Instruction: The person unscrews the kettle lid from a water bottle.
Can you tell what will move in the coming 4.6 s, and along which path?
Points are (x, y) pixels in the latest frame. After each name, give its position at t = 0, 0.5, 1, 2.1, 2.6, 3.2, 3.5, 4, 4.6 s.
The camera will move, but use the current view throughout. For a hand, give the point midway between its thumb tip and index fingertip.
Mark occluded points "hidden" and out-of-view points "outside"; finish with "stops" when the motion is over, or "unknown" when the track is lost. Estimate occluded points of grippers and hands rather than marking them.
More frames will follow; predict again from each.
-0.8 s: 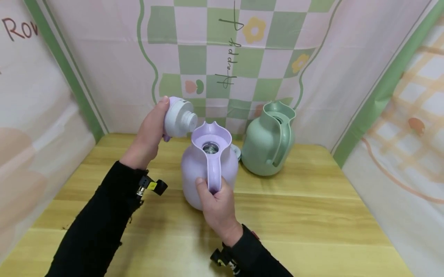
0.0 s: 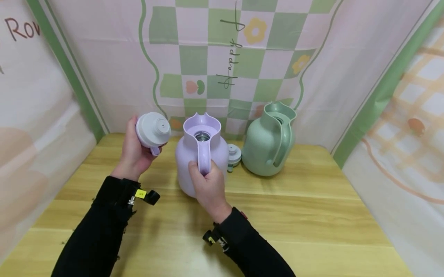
purple thermos kettle: (202, 156) (197, 148) (195, 142) (194, 137) (193, 136) stops
white kettle lid with purple tab: (153, 131) (149, 137) (150, 141) (155, 148) (158, 149) (160, 151) stops
left hand: (158, 117) (154, 126) (153, 131) (164, 145) (169, 155) (168, 156) (168, 157) (169, 160) (173, 162)
right hand: (204, 169) (198, 158) (197, 151) (197, 145) (196, 143) stops

